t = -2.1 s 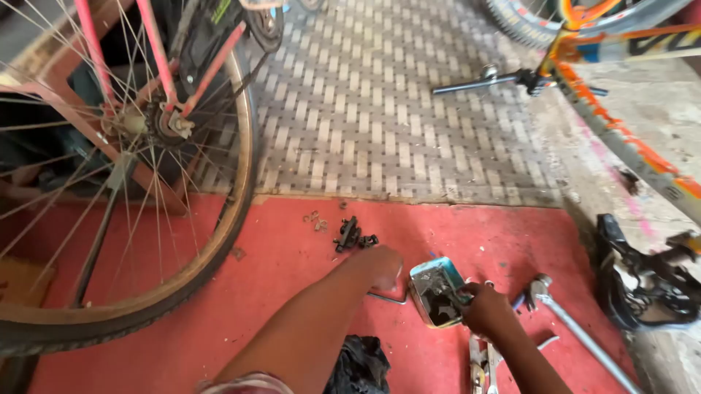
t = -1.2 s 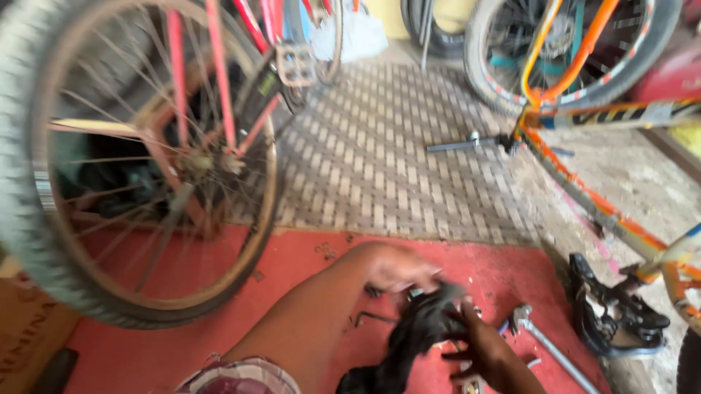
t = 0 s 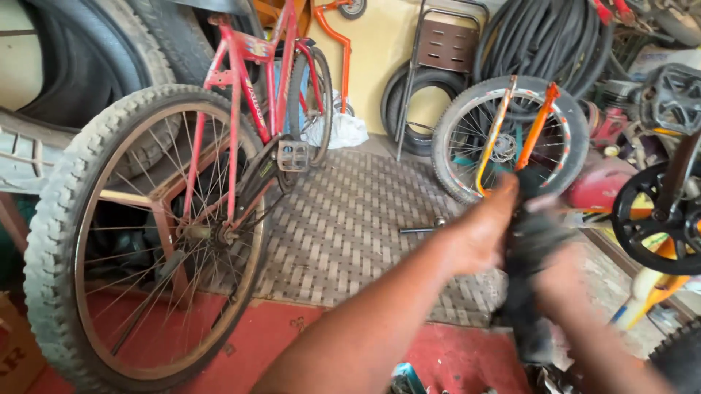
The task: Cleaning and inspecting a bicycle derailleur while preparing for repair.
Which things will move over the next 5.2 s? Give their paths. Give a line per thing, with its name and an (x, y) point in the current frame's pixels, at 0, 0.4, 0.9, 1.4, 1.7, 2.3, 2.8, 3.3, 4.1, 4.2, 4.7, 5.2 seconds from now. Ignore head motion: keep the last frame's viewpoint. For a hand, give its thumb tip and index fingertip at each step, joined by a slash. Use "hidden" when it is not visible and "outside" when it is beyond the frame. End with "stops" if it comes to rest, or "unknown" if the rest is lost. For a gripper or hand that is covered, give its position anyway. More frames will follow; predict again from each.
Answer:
dark cleaning rag: (529, 257) (544, 239) (484, 215) (440, 227) (480, 239) (520, 257) (502, 212) (521, 263) (440, 248) (361, 309) (584, 196) (581, 218)
left hand: (508, 172)/(560, 205) (520, 181)/(544, 195) (428, 160)/(481, 180) (510, 182)/(542, 198) (516, 220)/(528, 221) (565, 210)/(568, 211) (528, 211)/(502, 203) (559, 197)/(564, 194) (517, 292)/(520, 268) (515, 281)/(507, 263) (531, 189)/(555, 232) (588, 256)/(587, 252)
right hand: (540, 214)/(538, 207) (557, 180)/(552, 161) (465, 236)/(459, 199) (462, 237)/(455, 231) (511, 213)/(502, 199) (541, 228)/(546, 207) (478, 260)/(486, 218) (542, 227)/(533, 223) (449, 267)/(452, 258) (408, 302)/(413, 274) (564, 209)/(566, 213) (517, 240)/(534, 210)

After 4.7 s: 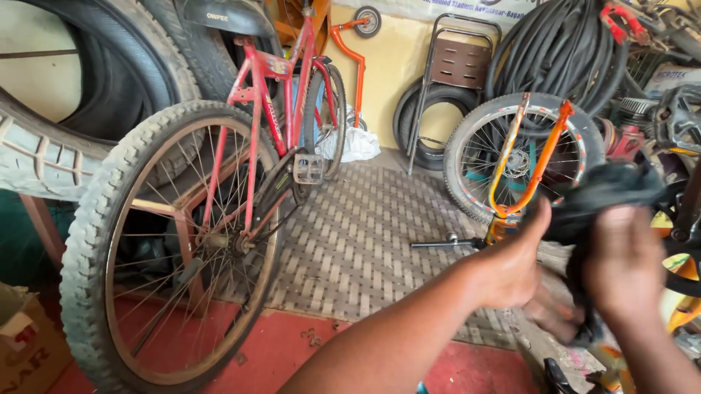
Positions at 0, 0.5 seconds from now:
dark cleaning rag: (597, 213) (594, 236)
left hand: (543, 205)/(568, 248) (603, 275)/(601, 270)
right hand: (577, 226)/(578, 230) (529, 257)/(546, 226)

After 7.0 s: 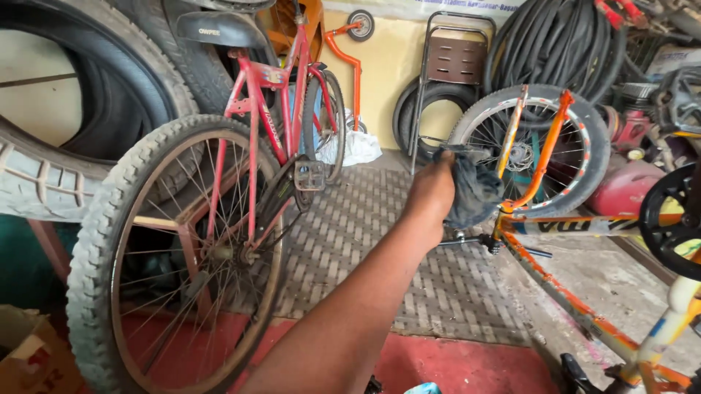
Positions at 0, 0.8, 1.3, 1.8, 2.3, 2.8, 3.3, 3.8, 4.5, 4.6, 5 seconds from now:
dark cleaning rag: (471, 188) outside outside outside outside outside outside outside outside outside (630, 132)
black crankset with pedal: (685, 222) (685, 222) (685, 222) (685, 222) (685, 222) (685, 222) (685, 222) (685, 222) (685, 222) (685, 222) (636, 226)
left hand: (446, 152)/(464, 162) outside outside outside outside outside outside outside (669, 155)/outside (664, 113)/(647, 54) (607, 102)/(589, 102)
right hand: (663, 343)/(553, 341) outside outside outside outside outside outside outside outside outside (646, 158)/(670, 115)

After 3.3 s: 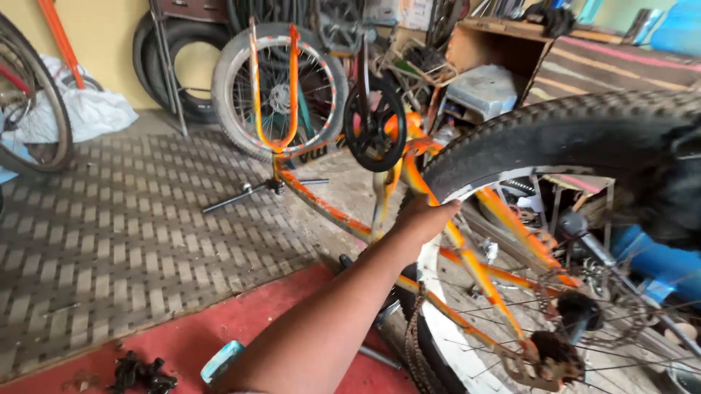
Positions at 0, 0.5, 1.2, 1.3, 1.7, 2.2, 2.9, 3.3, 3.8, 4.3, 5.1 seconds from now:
dark cleaning rag: (663, 202) (484, 159) (418, 140) (412, 116) (335, 54) (335, 113) (370, 146) (331, 117) (347, 104) (345, 83) (389, 165)
black crankset with pedal: (372, 123) (372, 123) (372, 123) (372, 123) (357, 136) (359, 142) (361, 126) (370, 136) (364, 127) (362, 131) (362, 117)
left hand: (461, 202)/(450, 199) (486, 134)/(483, 134) (350, 70)/(353, 2) (343, 32)/outside (314, 26)/(303, 26) (327, 29)/(315, 23) (318, 22)/(308, 21) (315, 20)/(307, 15) (307, 28)/(299, 26) (320, 44)/(305, 12) (316, 41)/(302, 18)
right hand: (618, 219)/(614, 203) (519, 180)/(526, 132) (425, 137)/(424, 131) (414, 110)/(416, 107) (349, 77)/(356, 36) (349, 121)/(335, 91) (376, 166)/(368, 147) (330, 156)/(333, 136) (359, 136)/(350, 113) (365, 103)/(359, 69) (401, 179)/(397, 152)

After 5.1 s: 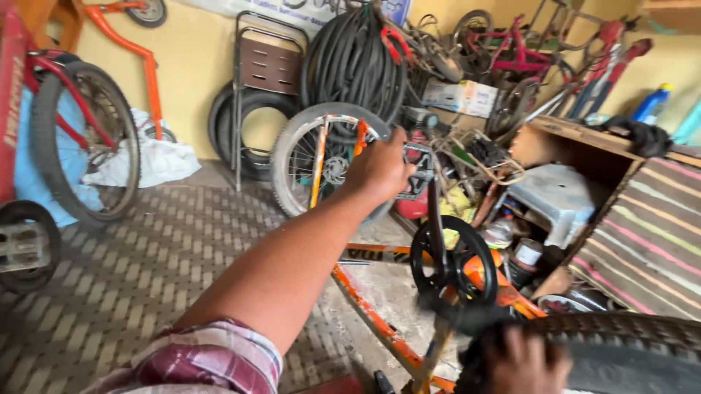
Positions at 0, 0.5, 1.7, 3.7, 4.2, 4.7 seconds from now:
dark cleaning rag: (476, 326) (432, 183) (436, 173) (393, 318) (339, 392) outside
black crankset with pedal: (450, 259) (446, 271) (454, 274) (468, 269) stops
left hand: (413, 171)/(400, 144) (408, 170)/(408, 140) (415, 175)/(423, 153) (397, 299)/(384, 281) (342, 382)/(328, 333) outside/(289, 356)
right hand: (491, 352)/(489, 312) (437, 217)/(445, 184) (454, 179)/(443, 139) unknown

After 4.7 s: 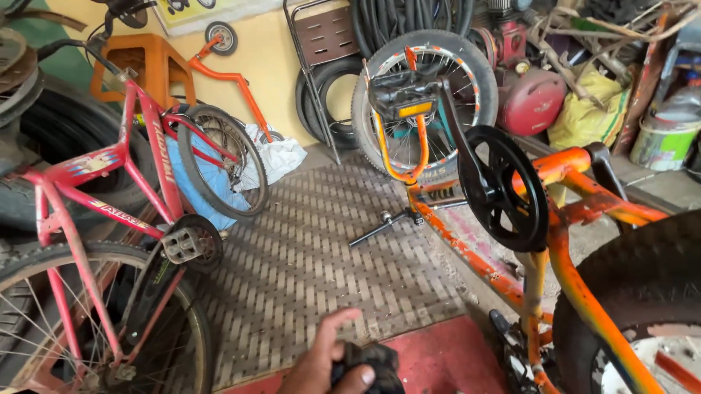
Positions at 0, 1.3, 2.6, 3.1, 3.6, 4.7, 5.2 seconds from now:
dark cleaning rag: (370, 370) hidden outside (680, 358) outside outside outside
left hand: (370, 369)/(358, 311) outside/(247, 393) outside/(420, 343) (633, 377)/(664, 326) (473, 286)/(493, 267) outside outside

